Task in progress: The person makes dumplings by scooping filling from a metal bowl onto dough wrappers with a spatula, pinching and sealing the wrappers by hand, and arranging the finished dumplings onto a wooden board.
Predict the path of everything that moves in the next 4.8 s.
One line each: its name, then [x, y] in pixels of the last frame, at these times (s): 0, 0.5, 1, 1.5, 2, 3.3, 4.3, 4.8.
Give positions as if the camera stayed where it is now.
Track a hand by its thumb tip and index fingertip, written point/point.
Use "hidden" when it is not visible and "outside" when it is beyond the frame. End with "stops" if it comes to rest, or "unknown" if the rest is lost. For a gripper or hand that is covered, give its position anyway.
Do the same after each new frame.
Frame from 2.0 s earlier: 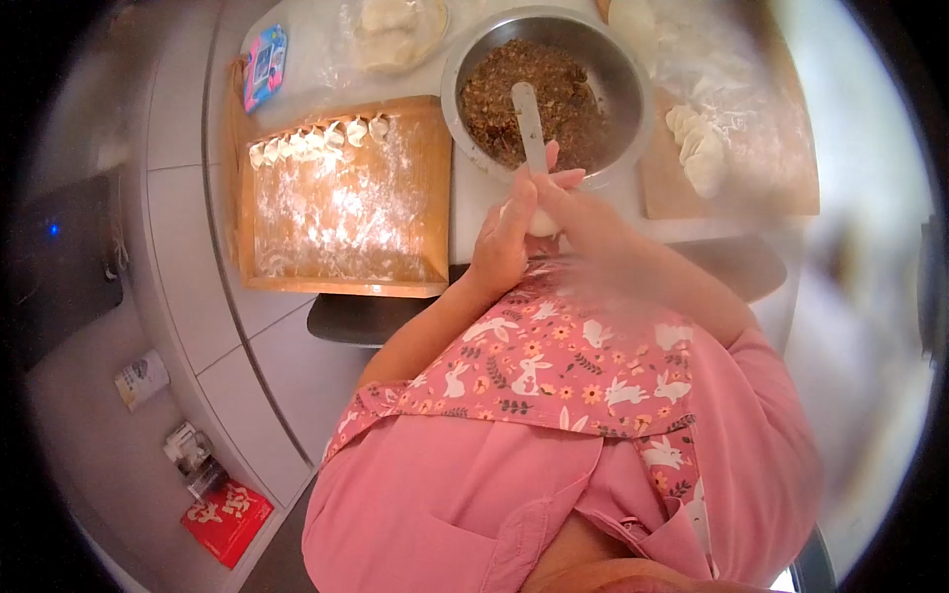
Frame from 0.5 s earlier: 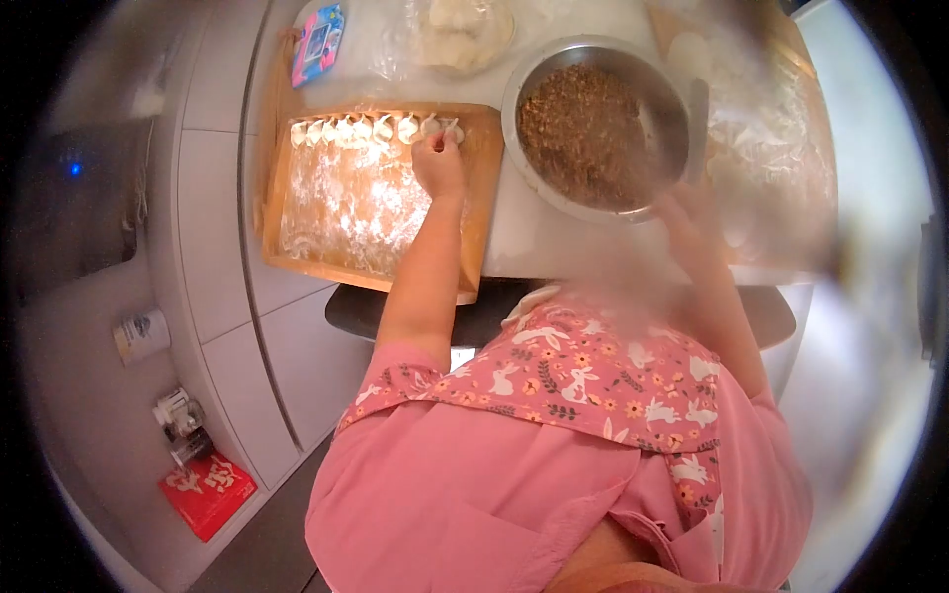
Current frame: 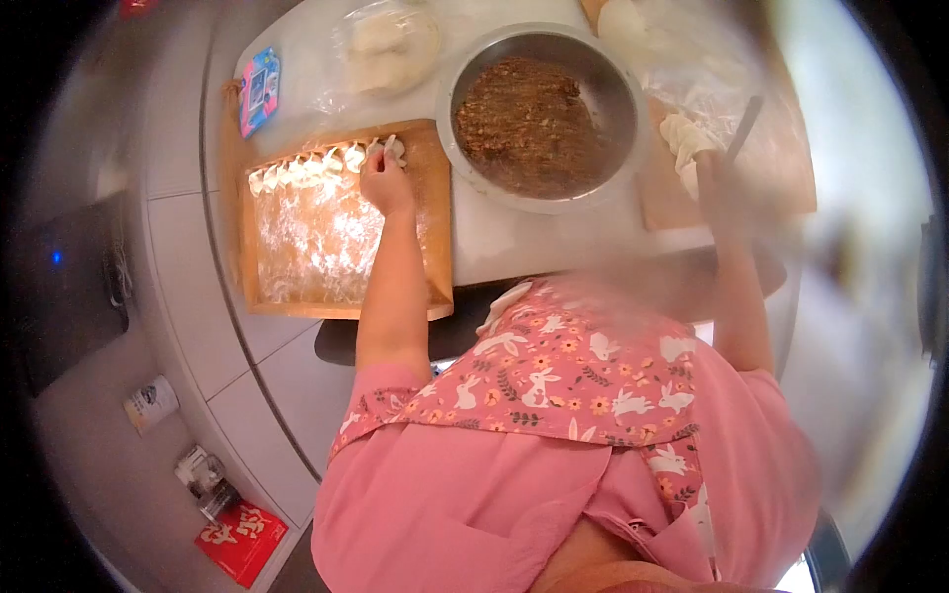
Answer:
flat metal filling spatula: [741, 133] [756, 143] [743, 140] [650, 143] [536, 149] [494, 212] [502, 209] [535, 106]
white dough wrapper / dumpling: hidden [703, 185] [697, 170] [605, 206] [479, 235] [473, 206] [453, 191] [524, 210]
left hand: [390, 150]/[384, 149] [392, 151]/[381, 149] [449, 199]/[443, 186] [556, 179]/[581, 165] [463, 220]/[476, 209] [452, 190]/[474, 180] [419, 189]/[448, 171] [541, 221]/[547, 198]
right hand: [700, 158]/[703, 160] [717, 168]/[719, 160] [701, 172]/[709, 172] [628, 205]/[634, 195] [590, 168]/[562, 139] [559, 239]/[522, 218] [561, 244]/[533, 233] [536, 209]/[541, 196]

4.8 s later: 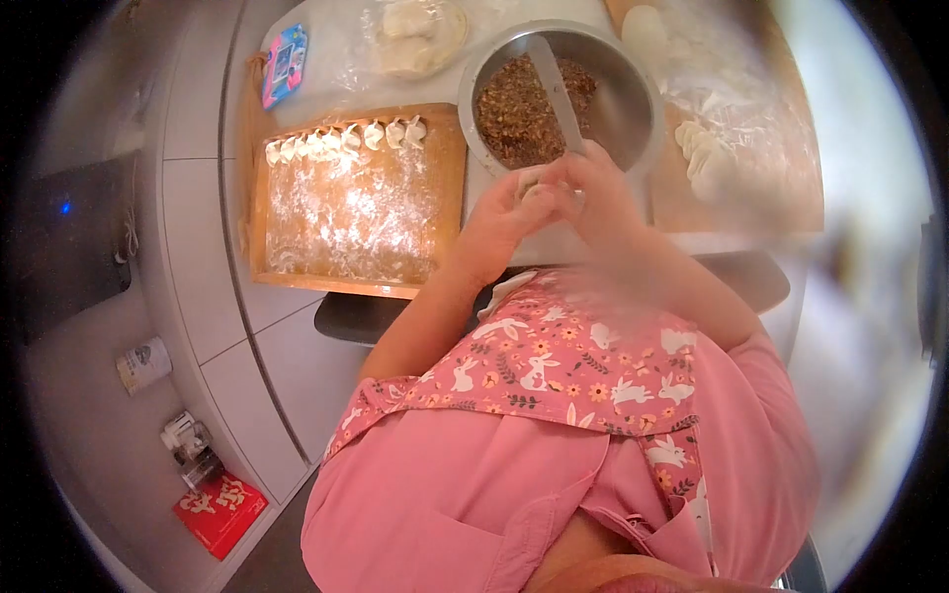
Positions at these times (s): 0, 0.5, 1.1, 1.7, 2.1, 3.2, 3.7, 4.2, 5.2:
flat metal filling spatula: [556, 93] [546, 117] [514, 131] [518, 135] [510, 121] [639, 105] [780, 154] [751, 149] [568, 156]
white dough wrapper / dumpling: [537, 193] [556, 208] [540, 207] [541, 210] [548, 229] [432, 131] stops
white dough wrapper / dumpling: hidden hidden hidden hidden hidden hidden [713, 178] [707, 174] [505, 227]
left hand: [553, 203]/[561, 183] [536, 192]/[560, 173] [516, 177]/[552, 160] [515, 170]/[559, 152] [529, 188]/[572, 168] [434, 123]/[429, 124] [435, 120]/[428, 123] [429, 131]/[424, 123] [501, 209]/[512, 203]
right hand: [549, 193]/[555, 181] [555, 236]/[547, 200] [543, 186]/[518, 195] [551, 179]/[523, 202] [560, 197]/[544, 213] [616, 153]/[617, 170] [735, 177]/[739, 175] [704, 175]/[713, 174] [617, 171]/[602, 159]

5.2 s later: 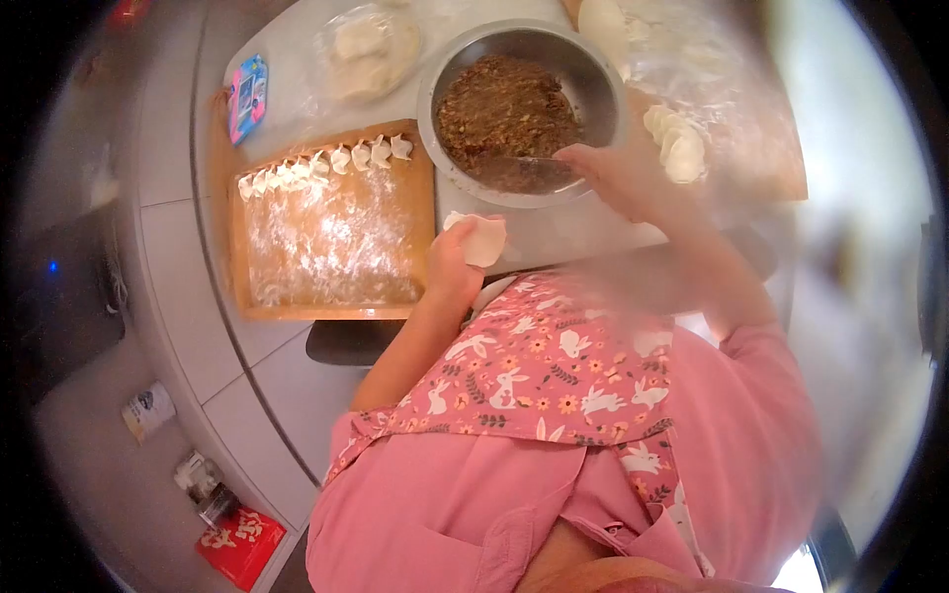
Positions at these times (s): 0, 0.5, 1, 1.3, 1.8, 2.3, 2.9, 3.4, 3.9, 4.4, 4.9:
flat metal filling spatula: [531, 160] [532, 181] [525, 187] [524, 172] [500, 156] [495, 151] [542, 137] [545, 108] [533, 92] [518, 126] [479, 138]
white dough wrapper / dumpling: [477, 239] [475, 218] [471, 216] [435, 208] [467, 154] [471, 149] [480, 162] [501, 175] [520, 193] [549, 206] [542, 216]
left hand: [471, 221]/[483, 213] [456, 206]/[464, 195] [448, 198]/[460, 187] [411, 206]/[426, 190] [469, 149]/[469, 134] [445, 134]/[469, 124] [473, 156]/[479, 134] [447, 162]/[495, 150] [533, 187]/[543, 179] [505, 188]/[529, 179] [522, 209]/[549, 202]
right hand: [583, 168]/[567, 158] [572, 183]/[561, 176] [567, 191]/[550, 188] [561, 181]/[544, 175] [574, 200]/[538, 176] [568, 192]/[535, 169] [579, 174]/[565, 148] [565, 193]/[550, 171] [531, 181]/[538, 175] [529, 225]/[525, 200] [523, 219]/[511, 218]

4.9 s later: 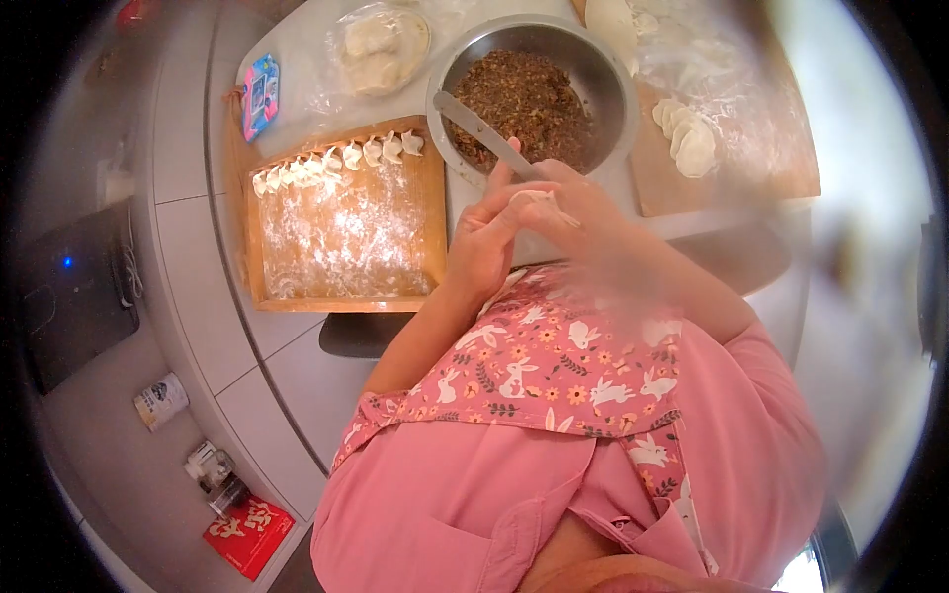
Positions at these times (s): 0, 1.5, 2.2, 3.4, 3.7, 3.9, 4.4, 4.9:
flat metal filling spatula: [483, 132] [518, 99] [515, 109] [708, 84] [708, 93] [678, 108] [492, 116] [497, 146]
white dough wrapper / dumpling: [543, 208] [440, 205] [256, 209] stops
white dough wrapper / dumpling: hidden hidden hidden [694, 155] [696, 156] [668, 181] [518, 237] [463, 218]
left hand: [527, 202]/[553, 194] [439, 207]/[439, 200] [252, 209]/[250, 207] [410, 227]/[401, 207] [535, 218]/[533, 191] [635, 198]/[623, 155] [507, 220]/[526, 206] [443, 210]/[453, 197]
right hand: [527, 212]/[517, 211] [524, 225]/[528, 193] [532, 165]/[545, 172] [696, 141]/[694, 128] [705, 149]/[703, 143] [687, 190]/[682, 182] [549, 162]/[519, 121] [553, 145]/[525, 140]

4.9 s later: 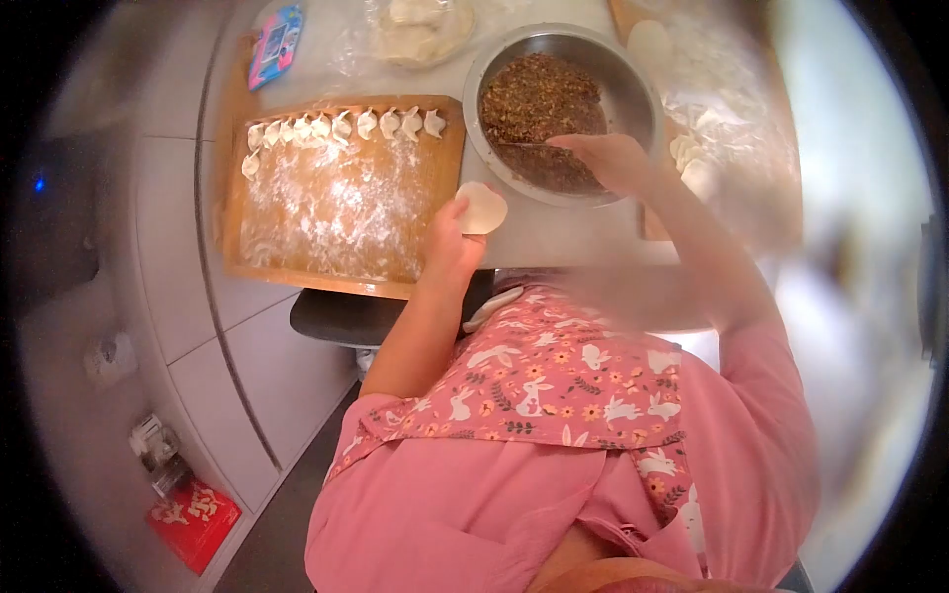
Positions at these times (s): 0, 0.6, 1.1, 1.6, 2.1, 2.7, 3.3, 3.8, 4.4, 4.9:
flat metal filling spatula: [531, 144] [555, 171] [570, 179] [567, 164] [565, 159] [560, 163] [597, 154] [605, 143] [608, 154] [579, 170]
white dough wrapper / dumpling: [479, 209] [492, 197] [501, 204] [520, 171] [520, 144] [529, 149] [522, 145] [522, 149] [526, 154] [529, 153]
left hand: [461, 197]/[471, 186] [472, 188]/[480, 176] [481, 198]/[486, 184] [490, 161]/[503, 141] [488, 123]/[524, 110] [471, 131]/[525, 122] [497, 140]/[514, 121] [495, 145]/[515, 127] [500, 147]/[520, 132] [503, 147]/[527, 130]
right hand: [587, 155]/[559, 144] [600, 189]/[584, 177] [615, 194]/[594, 185] [610, 196]/[592, 166] [625, 209]/[597, 178] [619, 214]/[592, 184] [629, 197]/[620, 174] [634, 189]/[628, 162] [632, 193]/[624, 172] [626, 208]/[618, 187]

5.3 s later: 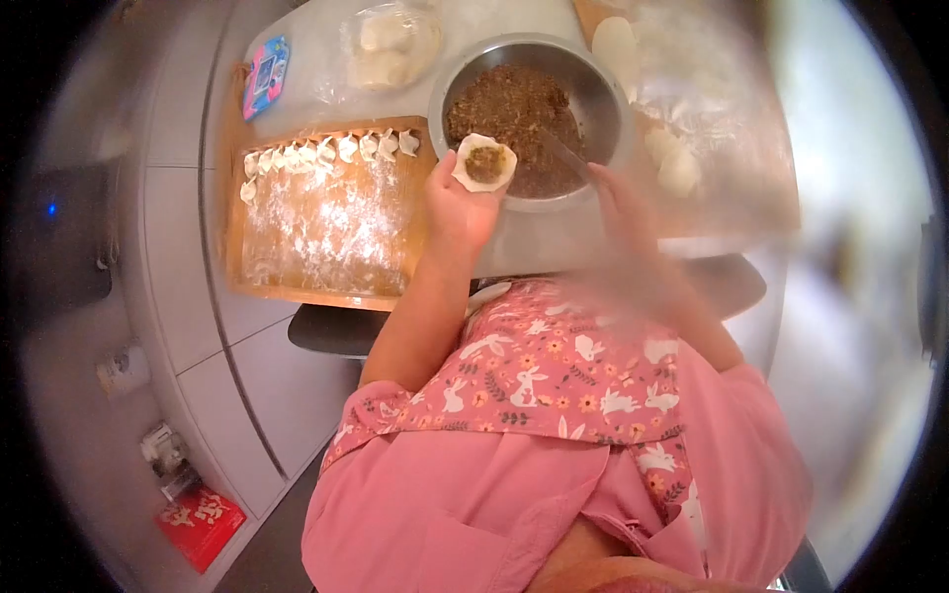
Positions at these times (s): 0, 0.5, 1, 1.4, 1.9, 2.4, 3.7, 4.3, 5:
flat metal filling spatula: [568, 157] [539, 166] [528, 176] [548, 107] [577, 85] [589, 102] [514, 132] [481, 110] [551, 104]
white dough wrapper / dumpling: [483, 163] [490, 160] [488, 155] [507, 158] [527, 172] [548, 195] [551, 234] [518, 203] [252, 199]
left hand: [456, 154]/[476, 135] [460, 157]/[488, 135] [452, 151]/[483, 132] [458, 154]/[500, 134] [527, 174]/[540, 161] [515, 177]/[539, 164] [529, 192]/[566, 173] [520, 201]/[546, 179] [253, 195]/[252, 197]
right hand: [605, 187]/[596, 163] [590, 203]/[569, 187] [577, 209]/[558, 196] [553, 211]/[538, 178] [551, 172]/[559, 167] [547, 221]/[570, 184] [549, 193]/[519, 230] [524, 199]/[520, 216] [543, 159]/[557, 176]

